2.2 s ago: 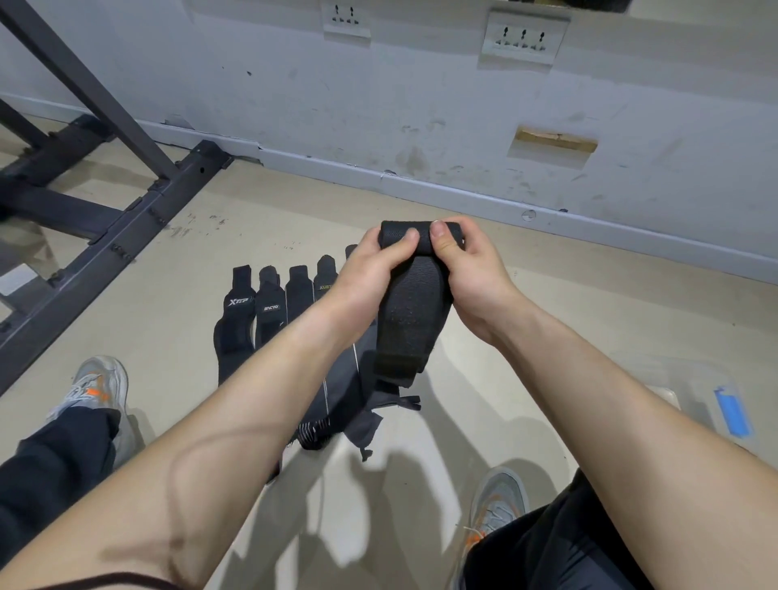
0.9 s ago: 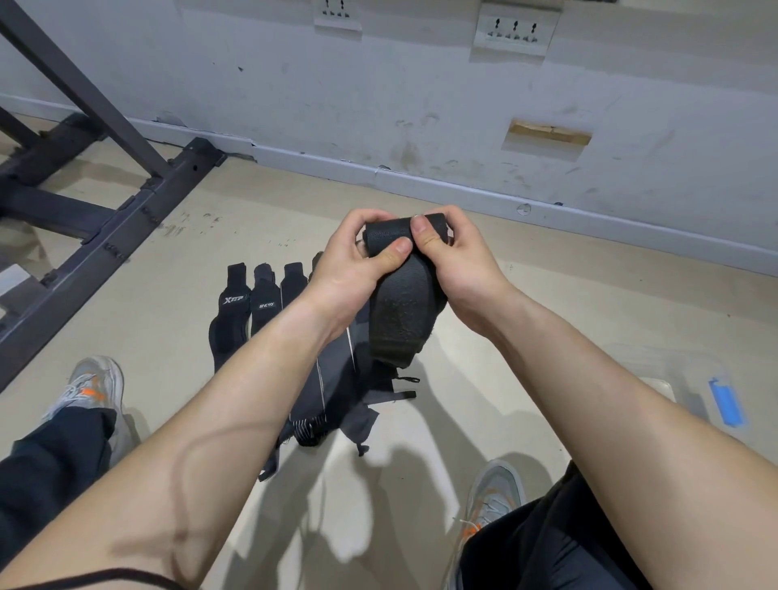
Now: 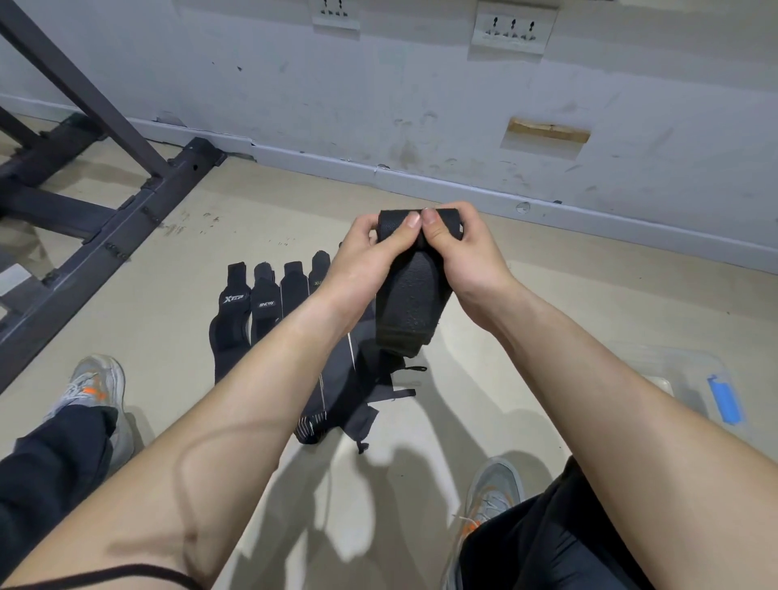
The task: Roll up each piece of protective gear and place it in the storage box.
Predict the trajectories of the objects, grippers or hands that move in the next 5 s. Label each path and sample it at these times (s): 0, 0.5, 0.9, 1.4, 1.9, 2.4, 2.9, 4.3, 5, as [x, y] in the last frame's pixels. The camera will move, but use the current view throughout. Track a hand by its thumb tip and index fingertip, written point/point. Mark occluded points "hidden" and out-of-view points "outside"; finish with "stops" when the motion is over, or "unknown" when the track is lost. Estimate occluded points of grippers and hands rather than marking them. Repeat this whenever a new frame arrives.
black elastic wrap with white lettering: [413, 277] [426, 279] [434, 302] [445, 287] [482, 271] [449, 331] [413, 393] [419, 322] [412, 315]
left hand: [419, 217]/[406, 224] [384, 304]/[404, 308] [403, 361]/[412, 362] [383, 361]/[389, 367] [389, 385]/[385, 357] [395, 239]/[430, 275] [416, 341]/[416, 313] [402, 240]/[415, 267] [386, 266]/[393, 251]
right hand: [420, 211]/[425, 222] [468, 212]/[440, 233] [474, 247]/[448, 265] [482, 236]/[457, 251] [518, 212]/[485, 234] [472, 237]/[443, 278] [428, 306]/[415, 326] [427, 254]/[434, 245] [399, 303]/[412, 257]

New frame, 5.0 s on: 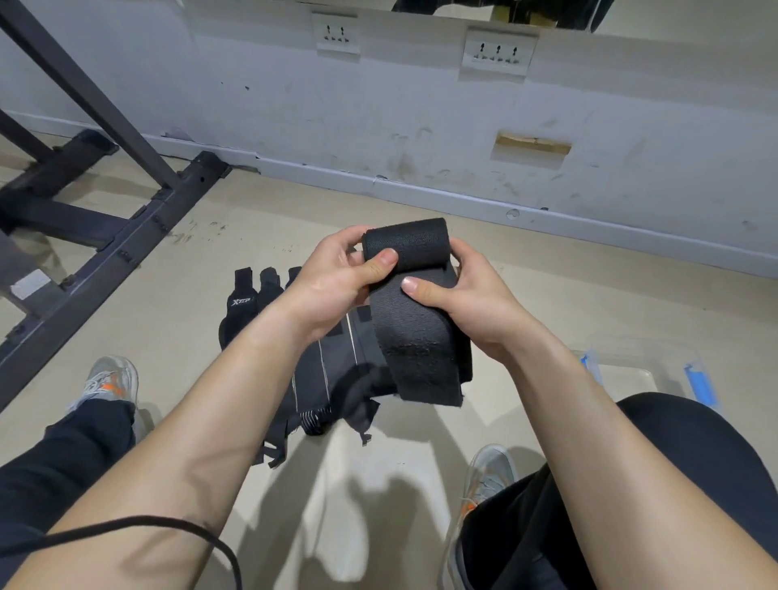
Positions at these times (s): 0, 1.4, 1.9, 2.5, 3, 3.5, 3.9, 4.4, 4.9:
black elastic wrap with white lettering: [415, 298] [403, 305] [412, 306] [411, 312] [398, 305] [403, 307] [388, 301] [342, 263] [331, 264]
left hand: [392, 256]/[397, 244] [402, 237]/[405, 236] [407, 226]/[422, 246] [406, 273]/[399, 240] [393, 257]/[390, 249] [396, 272]/[390, 259] [382, 231]/[382, 246] [307, 182]/[315, 209] [277, 184]/[283, 216]
right hand: [403, 287]/[414, 250] [425, 237]/[412, 253] [421, 240]/[424, 245] [411, 237]/[412, 249] [401, 246]/[407, 252] [408, 250]/[406, 253] [391, 260]/[402, 256] [357, 297]/[377, 299] [362, 321]/[372, 335]

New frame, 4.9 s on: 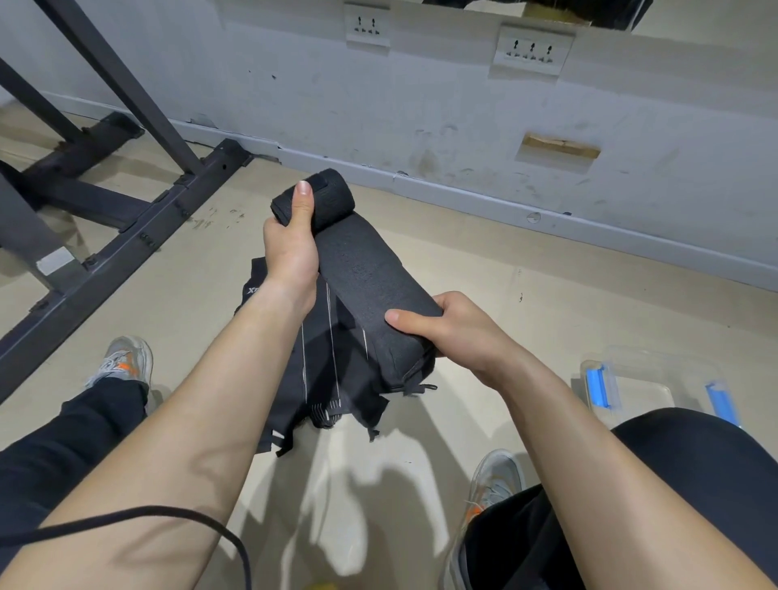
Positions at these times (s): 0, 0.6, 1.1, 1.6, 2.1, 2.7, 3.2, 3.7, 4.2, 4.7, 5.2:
black elastic wrap with white lettering: [355, 258] [390, 261] [440, 324] [422, 315] [429, 312] [409, 284] [392, 267] [379, 253] [401, 274] [421, 304] [411, 303]
left hand: [307, 173]/[308, 206] [386, 210]/[364, 207] [433, 283]/[422, 244] [432, 247]/[418, 267] [426, 284]/[409, 246] [392, 230]/[400, 246] [373, 218]/[375, 233] [366, 229]/[347, 226] [395, 271]/[383, 248] [418, 299]/[406, 258] [406, 255]/[410, 273]
right hand: [385, 317]/[393, 331] [394, 351]/[413, 305] [436, 234]/[430, 251] [422, 272]/[434, 245] [431, 246]/[422, 259] [421, 270]/[442, 263] [414, 273]/[432, 300] [414, 281]/[424, 302] [431, 275]/[432, 276] [421, 246]/[422, 266] [415, 266]/[431, 258]

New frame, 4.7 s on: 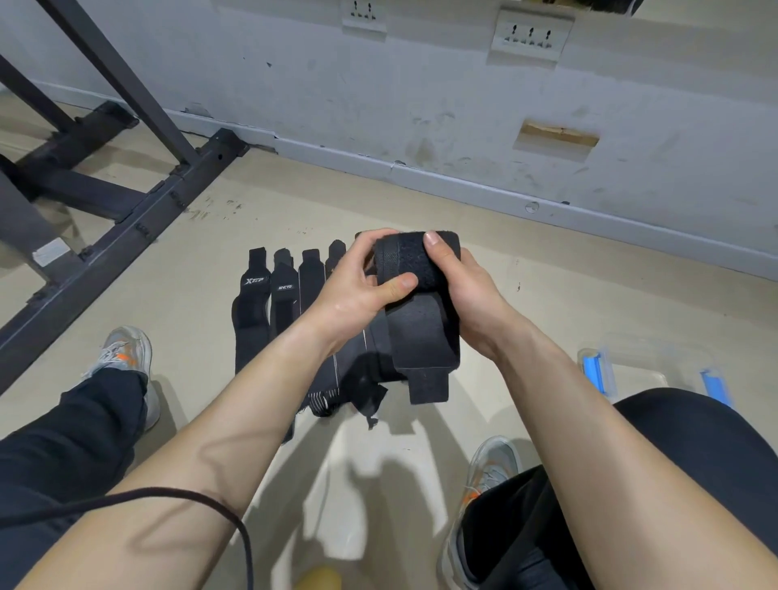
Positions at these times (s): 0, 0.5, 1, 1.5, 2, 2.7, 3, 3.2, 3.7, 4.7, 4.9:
black elastic wrap with white lettering: [418, 290] [408, 289] [372, 248] [389, 252] [393, 255] [403, 290] [399, 295] [420, 297] [427, 293] [418, 294] [397, 279]
left hand: [415, 284]/[403, 244] [402, 240]/[407, 258] [358, 210]/[349, 230] [386, 263]/[351, 239] [375, 240]/[379, 233] [395, 266]/[402, 261] [381, 253]/[397, 265] [422, 292]/[413, 279] [439, 318]/[407, 261] [422, 286]/[416, 263] [387, 260]/[389, 257]
right hand: [418, 230]/[419, 252] [411, 250]/[428, 244] [389, 299]/[394, 301] [406, 273]/[402, 281] [411, 266]/[403, 278] [434, 257]/[421, 260] [413, 286]/[411, 259] [422, 257]/[431, 262] [432, 262]/[440, 269] [444, 256]/[426, 270] [441, 266]/[416, 256]

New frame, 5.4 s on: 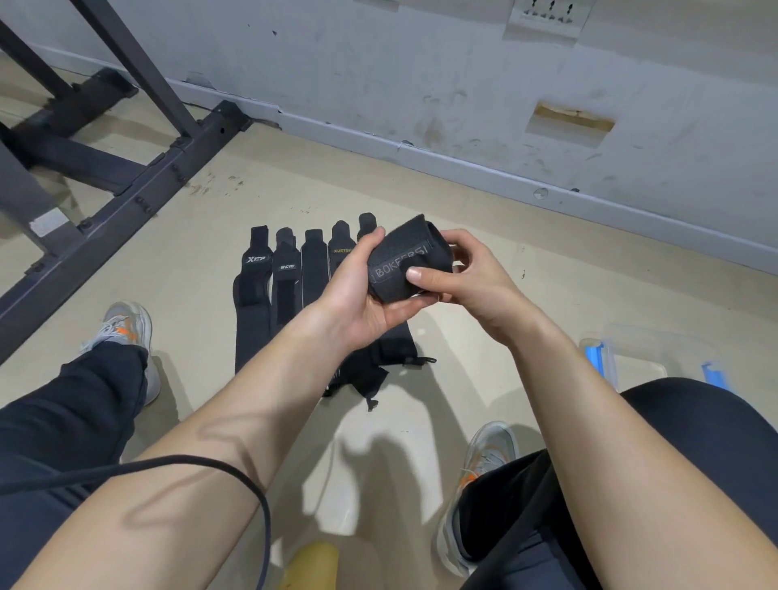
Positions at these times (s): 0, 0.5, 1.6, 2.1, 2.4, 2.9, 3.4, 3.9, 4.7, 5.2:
black elastic wrap with white lettering: [408, 259] [429, 312] [473, 358] stops
black wrist wrap with yellow XUEYING logo: [396, 341] [396, 341] [396, 341] [366, 249] [356, 230] [326, 242] [388, 296] [429, 225] [423, 260] [435, 245]
left hand: [389, 230]/[421, 258] [395, 291]/[401, 313] [381, 356]/[368, 347] [384, 346]/[380, 353] [385, 329]/[382, 338] [381, 282]/[374, 294] [375, 247]/[405, 240] [393, 200]/[405, 217] [408, 210]/[421, 202] [432, 204]/[430, 194]
right hand: [407, 278]/[422, 246] [411, 302]/[439, 294] [411, 341]/[416, 331] [396, 353]/[399, 350] [398, 331]/[400, 338] [405, 287]/[401, 284] [449, 278]/[436, 252] [452, 213]/[454, 220] [440, 201]/[430, 206] [454, 190]/[446, 192]

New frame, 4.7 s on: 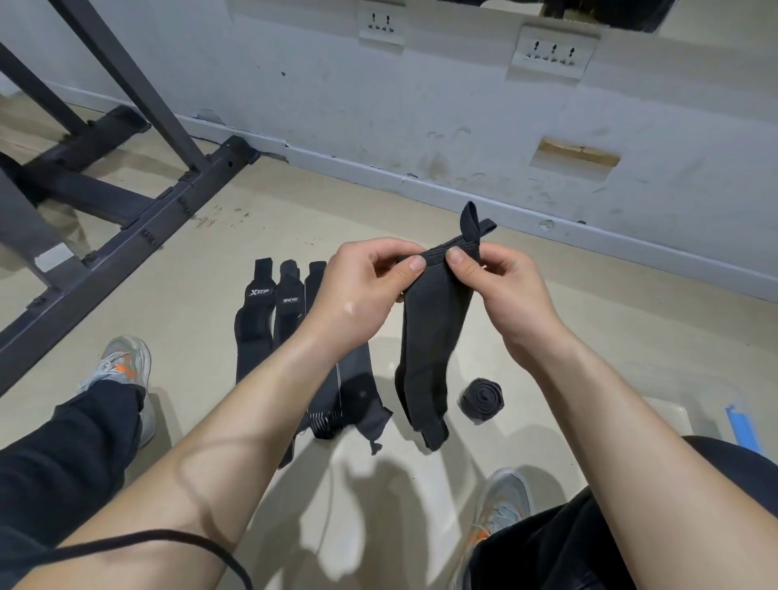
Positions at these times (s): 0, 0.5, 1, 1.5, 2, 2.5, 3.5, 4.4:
black wrist wrap with yellow XUEYING logo: [433, 326] [443, 307] [443, 336] [410, 316] [428, 342] [426, 313] [406, 310] [405, 318]
left hand: [415, 262]/[428, 255] [441, 258]/[438, 246] [439, 255]/[440, 244] [424, 268]/[426, 255] [430, 263]/[427, 244] [434, 292]/[437, 259] [430, 267]/[423, 251] [420, 266]/[418, 250]
right hand: [449, 252]/[438, 258] [464, 244]/[455, 243] [462, 233]/[456, 240] [446, 274]/[442, 260] [459, 258]/[469, 252] [465, 270]/[477, 251] [463, 260]/[475, 243] [486, 240]/[480, 239]

